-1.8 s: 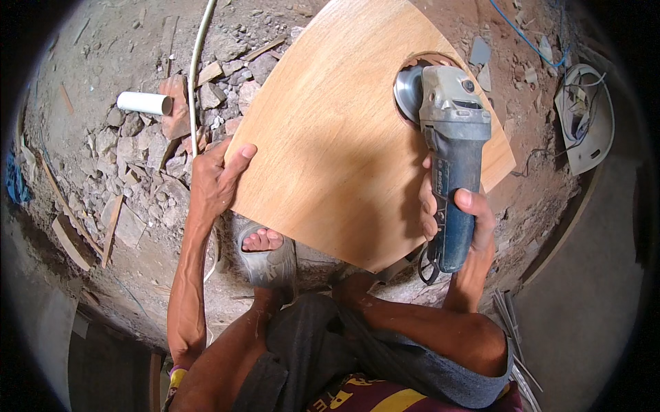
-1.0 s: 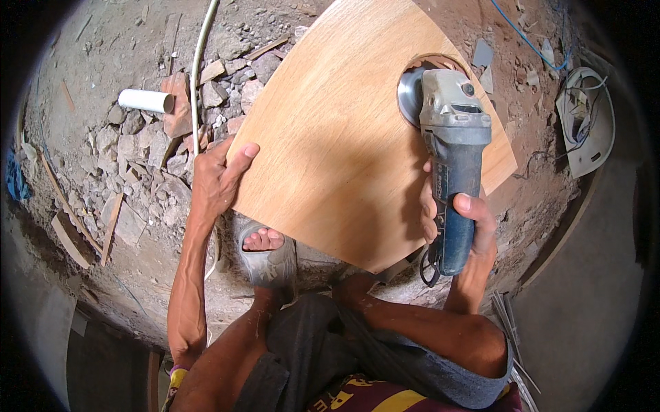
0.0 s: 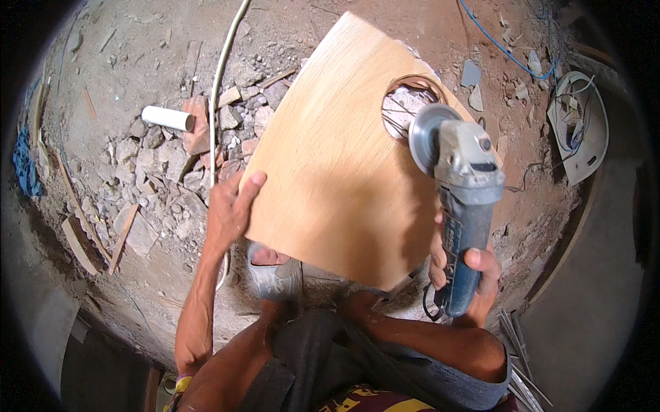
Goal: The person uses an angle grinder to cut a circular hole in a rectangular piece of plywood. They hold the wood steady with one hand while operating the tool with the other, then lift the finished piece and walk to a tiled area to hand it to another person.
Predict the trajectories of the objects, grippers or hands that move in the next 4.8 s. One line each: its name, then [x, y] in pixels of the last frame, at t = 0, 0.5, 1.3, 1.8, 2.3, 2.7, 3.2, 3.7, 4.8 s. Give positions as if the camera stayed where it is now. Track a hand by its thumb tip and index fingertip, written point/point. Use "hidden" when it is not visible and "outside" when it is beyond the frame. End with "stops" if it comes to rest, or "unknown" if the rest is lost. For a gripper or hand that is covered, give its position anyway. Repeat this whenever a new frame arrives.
blue and gray angle grinder: [466, 206] [503, 222] [429, 217] [415, 205] [416, 206] [416, 205] [417, 203] stops
wood-grain panel with a round hole: [361, 165] [371, 187] [367, 189] [361, 190] stops
left hand: [260, 173]/[258, 184] [293, 228]/[295, 225] [273, 176]/[280, 170] [277, 174]/[285, 168] [277, 175]/[285, 168] [279, 175]/[287, 167] [278, 174]/[287, 166] stops
right hand: [473, 251]/[440, 213] [502, 264]/[476, 223] [441, 270]/[403, 230] [428, 251]/[390, 217] [431, 251]/[392, 221] [432, 251]/[390, 219] [434, 249]/[391, 217] [433, 246]/[390, 214] [429, 237]/[391, 210]

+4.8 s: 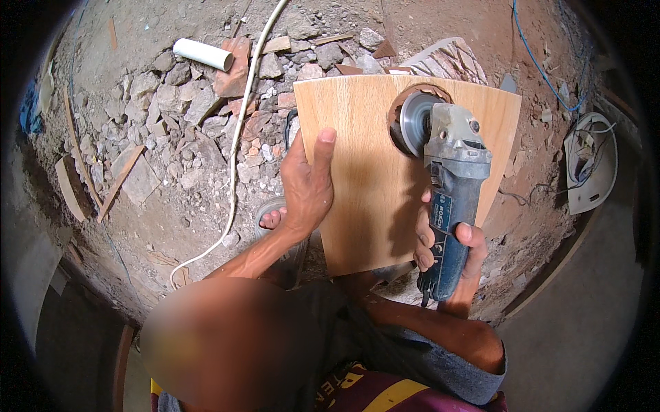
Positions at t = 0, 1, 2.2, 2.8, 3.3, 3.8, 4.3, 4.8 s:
right hand: [464, 224]/[425, 193] [461, 224]/[424, 189] [457, 230]/[424, 194] [456, 227]/[422, 193] [454, 225]/[422, 191] [451, 224]/[421, 190] [459, 227]/[422, 194] [464, 226]/[423, 191]

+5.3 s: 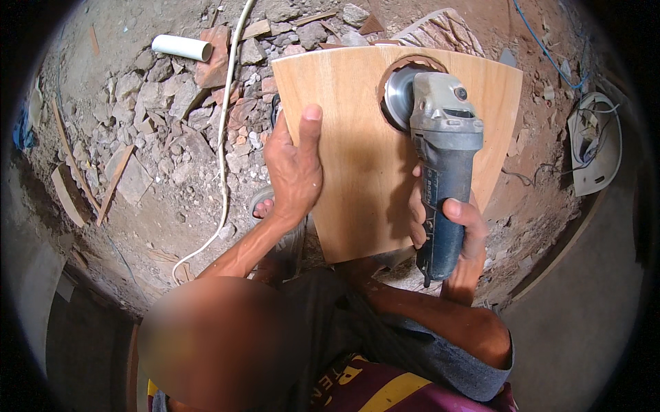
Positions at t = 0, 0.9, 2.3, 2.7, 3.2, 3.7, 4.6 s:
blue and gray angle grinder: [445, 161] [445, 157] [443, 157] [439, 156] [437, 154] [440, 156] [434, 154]

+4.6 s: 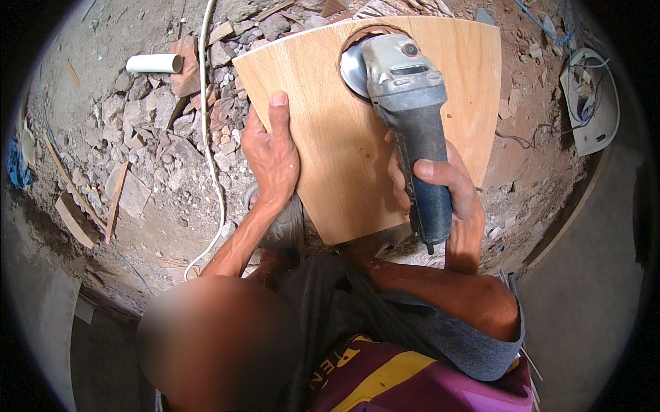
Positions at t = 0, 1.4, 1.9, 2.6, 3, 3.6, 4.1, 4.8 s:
blue and gray angle grinder: [410, 123] [406, 124] [410, 124] [426, 145] [503, 156] [445, 158] [374, 138] [365, 126]
wood-grain panel with a round hole: [373, 122] [374, 121] [374, 122] [374, 123] [370, 122] [371, 93] [356, 92] [343, 95]
right hand: [420, 166]/[388, 137] [414, 166]/[389, 135] [419, 167]/[390, 137] [443, 197]/[408, 158] [506, 214]/[467, 158] [456, 229]/[412, 172] [392, 195]/[358, 160] [383, 181]/[353, 151]

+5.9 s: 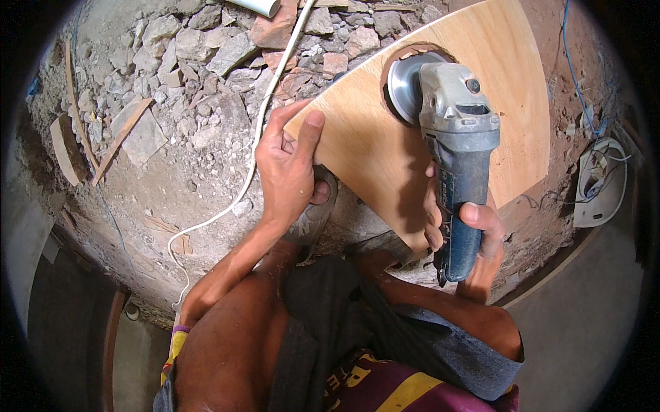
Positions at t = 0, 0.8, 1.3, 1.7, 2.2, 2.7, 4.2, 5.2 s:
wood-grain panel with a round hole: [438, 121] [437, 121] [437, 121] [436, 121] [436, 121] [437, 122] [431, 137] [437, 138]
left hand: [319, 113]/[309, 107] [319, 112]/[309, 108] [320, 113]/[311, 107] [318, 111]/[308, 105] [318, 111]/[308, 105] [320, 110]/[309, 106] [302, 108]/[289, 99] [305, 106]/[294, 98]
right hand: [471, 209]/[428, 168] [472, 207]/[429, 167] [470, 205]/[428, 165] [469, 209]/[426, 169] [470, 207]/[427, 168] [468, 204]/[427, 164] [447, 196]/[422, 172] [445, 194]/[425, 177]

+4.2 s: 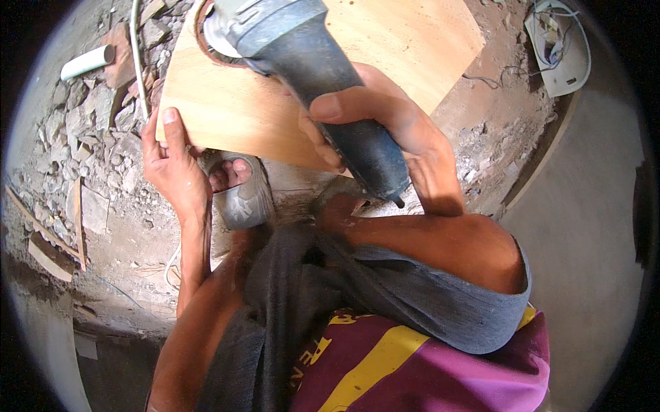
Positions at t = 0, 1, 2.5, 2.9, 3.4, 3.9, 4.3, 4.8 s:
blue and gray angle grinder: [309, 72] [306, 71] [308, 68] [304, 71] [294, 76] [305, 69] [301, 70] [299, 73]

